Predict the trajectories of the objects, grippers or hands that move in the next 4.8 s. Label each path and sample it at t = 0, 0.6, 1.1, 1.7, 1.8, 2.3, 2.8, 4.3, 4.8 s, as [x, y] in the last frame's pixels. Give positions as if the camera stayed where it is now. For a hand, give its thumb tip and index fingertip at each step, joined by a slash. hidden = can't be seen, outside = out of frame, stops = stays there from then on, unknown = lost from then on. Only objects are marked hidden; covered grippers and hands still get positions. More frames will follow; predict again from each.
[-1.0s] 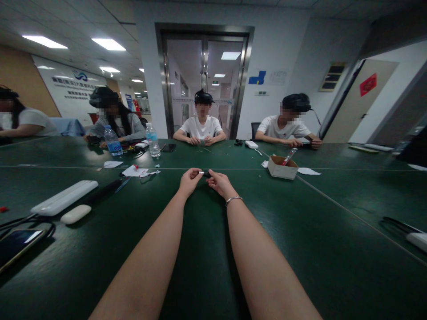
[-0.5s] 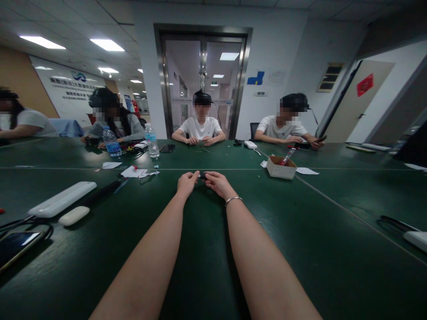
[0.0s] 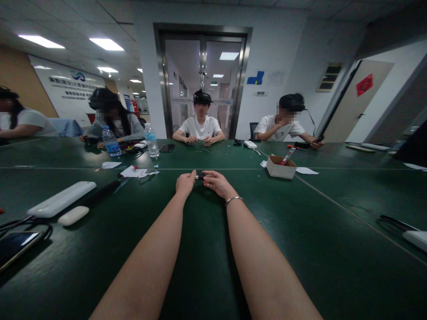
left hand: [207, 173]/[207, 185] [207, 173]/[206, 184] [205, 173]/[206, 184] [205, 172]/[206, 184] [206, 172]/[206, 184] [209, 174]/[208, 182] [211, 176]/[211, 176] [206, 172]/[207, 184] [204, 172]/[207, 184]
right hand: [215, 181]/[215, 175] [215, 180]/[215, 175] [215, 183]/[216, 174] [216, 180]/[216, 175] [216, 179]/[216, 175] [217, 173]/[219, 177] [218, 173]/[220, 177] [216, 181]/[215, 176] [214, 181]/[214, 174]

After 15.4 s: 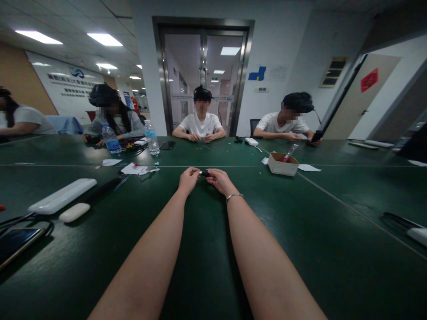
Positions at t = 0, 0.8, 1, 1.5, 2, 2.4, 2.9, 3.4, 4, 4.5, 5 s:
left hand: [210, 174]/[212, 174] [210, 174]/[212, 174] [210, 173]/[211, 174] [210, 175]/[212, 173] [210, 174]/[212, 173] [210, 171]/[209, 178] [206, 169]/[207, 177] [210, 170]/[210, 180] [210, 170]/[209, 180] [210, 170]/[210, 180] [209, 170]/[209, 183]

